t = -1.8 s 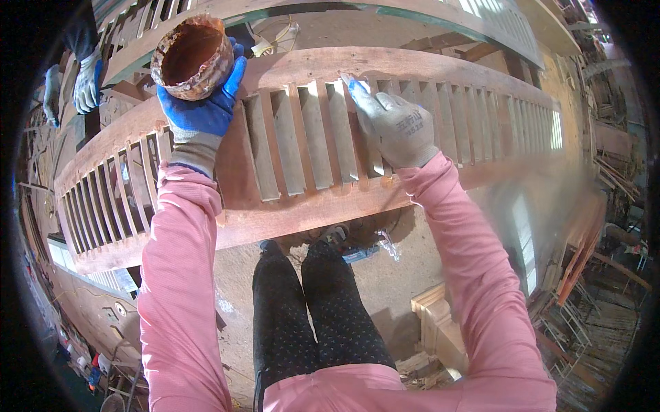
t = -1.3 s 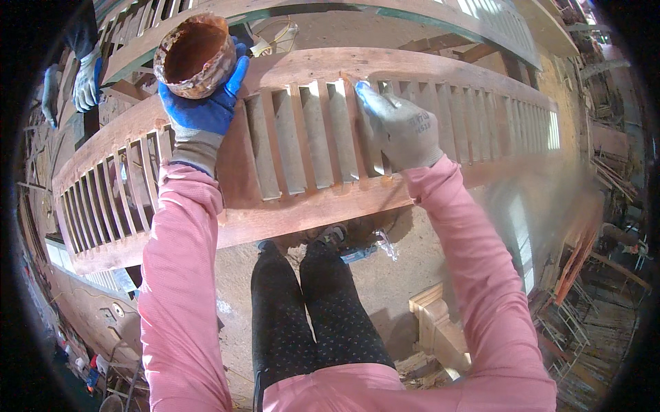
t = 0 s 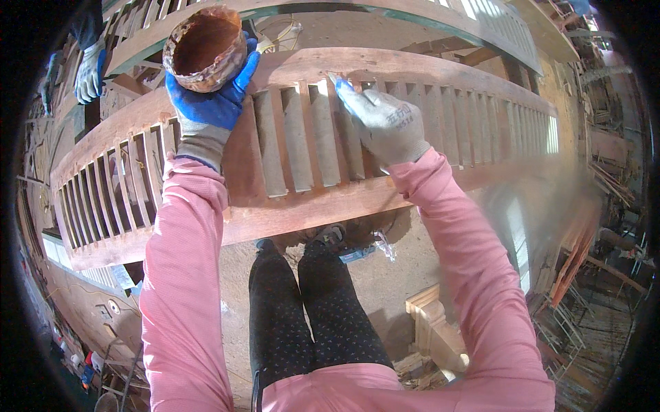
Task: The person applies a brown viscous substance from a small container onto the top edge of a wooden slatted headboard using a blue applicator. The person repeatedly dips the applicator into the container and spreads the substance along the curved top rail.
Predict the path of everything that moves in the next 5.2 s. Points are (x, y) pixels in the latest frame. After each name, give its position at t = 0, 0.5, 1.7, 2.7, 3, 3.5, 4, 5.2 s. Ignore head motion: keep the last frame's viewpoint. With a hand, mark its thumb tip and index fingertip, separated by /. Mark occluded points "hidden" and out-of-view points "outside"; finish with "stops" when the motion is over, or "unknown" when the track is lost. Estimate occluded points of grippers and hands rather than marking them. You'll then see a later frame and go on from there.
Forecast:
small round container of brown filler: (205, 48) (208, 48) (210, 49) (213, 48) (215, 49) (189, 48) (173, 47) (228, 276)
narrow flat putty applicator: (334, 79) (341, 84) (306, 95) (312, 83) (319, 73) (275, 89) (284, 88) (281, 94)
left hand: (175, 55)/(213, 31) (176, 54)/(214, 29) (173, 55)/(216, 28) (173, 56)/(218, 30) (174, 56)/(221, 29) (150, 70)/(193, 25) (142, 60)/(175, 28) (185, 252)/(228, 220)
right hand: (359, 106)/(344, 88) (362, 112)/(351, 93) (337, 120)/(319, 97) (330, 99)/(322, 80) (341, 71)/(330, 73) (306, 121)/(282, 104) (315, 117)/(296, 100) (311, 123)/(285, 97)

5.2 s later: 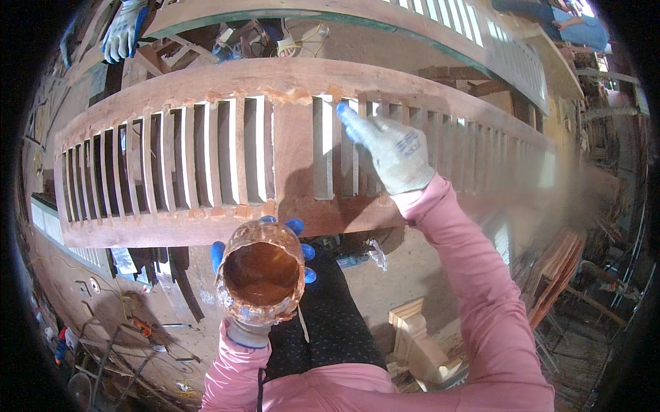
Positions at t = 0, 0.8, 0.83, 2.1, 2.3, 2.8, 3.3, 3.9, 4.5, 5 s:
small round container of brown filler: (261, 272) (266, 267) (266, 267) (296, 235) (305, 231) (315, 204) (282, 214) (261, 222) stops
narrow flat putty applicator: (337, 101) (331, 93) (326, 94) (332, 208) (333, 236) (395, 246) (436, 106) (423, 115) (445, 113) (460, 112)
left hand: (214, 243)/(267, 215) (217, 236)/(273, 212) (218, 236)/(273, 212) (243, 212)/(276, 188) (237, 198)/(290, 187) (260, 177)/(303, 162) (298, 213)/(290, 170) (254, 219)/(265, 168) stops
right hand: (360, 135)/(343, 106) (358, 127)/(337, 93) (357, 129)/(334, 96) (344, 258)/(331, 228) (369, 254)/(359, 225) (441, 258)/(421, 243) (453, 120)/(447, 111) (436, 141)/(432, 120) (452, 139)/(451, 117) (468, 132)/(469, 112)

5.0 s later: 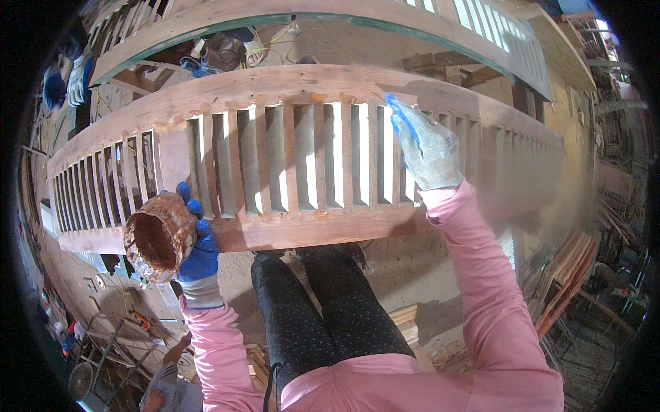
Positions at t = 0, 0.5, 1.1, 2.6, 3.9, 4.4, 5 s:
small round container of brown filler: (160, 238) (158, 238) (155, 238) (138, 210) stops
narrow flat putty applicator: (379, 98) (378, 105) (394, 112) (388, 93) (353, 106) (421, 108) (435, 112)
left hand: (153, 235)/(165, 192) (151, 236)/(164, 192) (146, 239)/(160, 195) (139, 230)/(153, 190) (136, 230)/(148, 184) (133, 220)/(147, 174) (133, 223)/(151, 173)
right hand: (397, 123)/(392, 96) (394, 140)/(385, 108) (409, 149)/(401, 123) (403, 124)/(399, 99) (371, 132)/(364, 106) (431, 140)/(431, 118) (444, 142)/(445, 120)

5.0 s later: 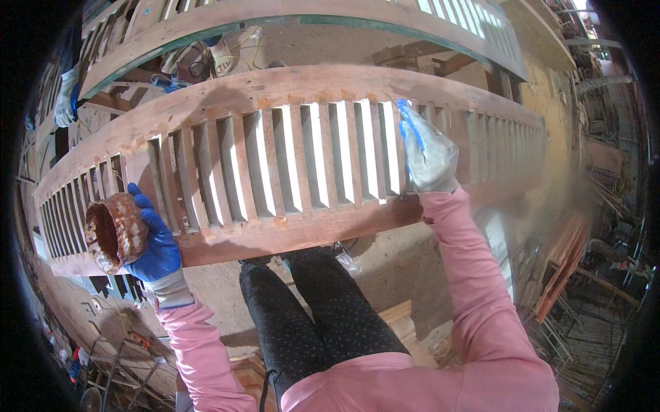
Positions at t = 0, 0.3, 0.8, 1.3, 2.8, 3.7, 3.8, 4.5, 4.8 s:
small round container of brown filler: (115, 233) (116, 232) (116, 232) (115, 233) (117, 230) (159, 193) (159, 192) (141, 211) (126, 223)
narrow flat putty applicator: (393, 99) (377, 101) (386, 100) (380, 103) (409, 107) (129, 204) (128, 203) (437, 100) (426, 101)
left hand: (111, 242)/(122, 193) (111, 241)/(123, 191) (111, 241)/(120, 192) (111, 240)/(120, 192) (110, 242)/(119, 192) (131, 223)/(142, 186) (128, 223)/(143, 185) (125, 226)/(134, 186) (114, 235)/(122, 190)
right hand: (406, 130)/(403, 106) (391, 136)/(385, 111) (398, 132)/(395, 107) (398, 134)/(395, 110) (421, 136)/(419, 113) (127, 186)/(137, 182) (125, 181)/(135, 180) (449, 105)/(441, 101) (439, 119)/(437, 103)

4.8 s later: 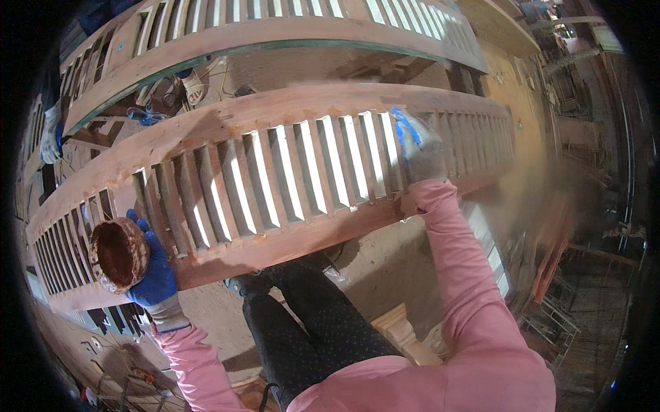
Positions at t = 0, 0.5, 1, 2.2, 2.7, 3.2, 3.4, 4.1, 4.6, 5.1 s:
small round container of brown filler: (120, 255) (115, 257) (116, 256) (112, 258) (132, 248) (159, 218) (165, 213) (151, 221) (115, 254) (109, 257)
narrow flat putty applicator: (387, 111) (381, 112) (378, 121) (388, 116) (225, 172) (158, 223) (141, 238) (211, 228) (418, 115) (406, 121)
left hand: (109, 268)/(113, 224) (107, 269)/(112, 227) (108, 268)/(109, 227) (105, 272)/(106, 229) (151, 229)/(125, 221) (133, 254)/(144, 215) (135, 245)/(146, 210) (127, 246)/(131, 216) (105, 262)/(110, 221) (104, 249)/(104, 228)
right hand: (401, 127)/(397, 112) (390, 139)/(386, 118) (392, 145)/(387, 125) (401, 143)/(396, 125) (269, 199)/(248, 169) (145, 238)/(145, 225) (148, 227)/(148, 222) (243, 220)/(234, 220) (430, 127)/(427, 117) (418, 147)/(416, 134)

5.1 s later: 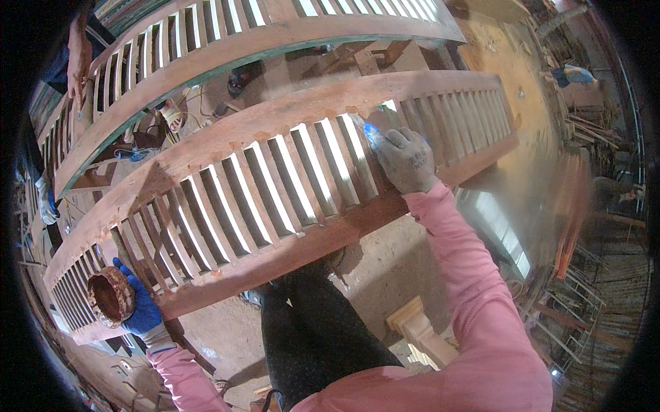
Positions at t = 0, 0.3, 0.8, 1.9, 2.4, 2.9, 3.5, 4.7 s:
small round container of brown filler: (110, 297) (109, 298) (109, 298) (86, 267) (90, 257) (102, 242) (107, 233) (87, 264)
narrow flat putty applicator: (358, 121) (357, 117) (367, 117) (366, 115) (375, 115) (90, 257) (99, 237) (363, 110)
left hand: (104, 291)/(103, 272) (114, 284)/(102, 269) (112, 288)/(103, 273) (81, 278)/(77, 249) (81, 267)/(81, 238) (87, 273)/(91, 234) (91, 264)/(95, 226) (79, 267)/(81, 242)
right hand: (378, 147)/(372, 133) (377, 140)/(368, 122) (382, 144)/(377, 127) (382, 143)/(378, 129) (392, 136)/(387, 122) (95, 253)/(97, 241) (96, 218)/(102, 222) (383, 134)/(376, 118)

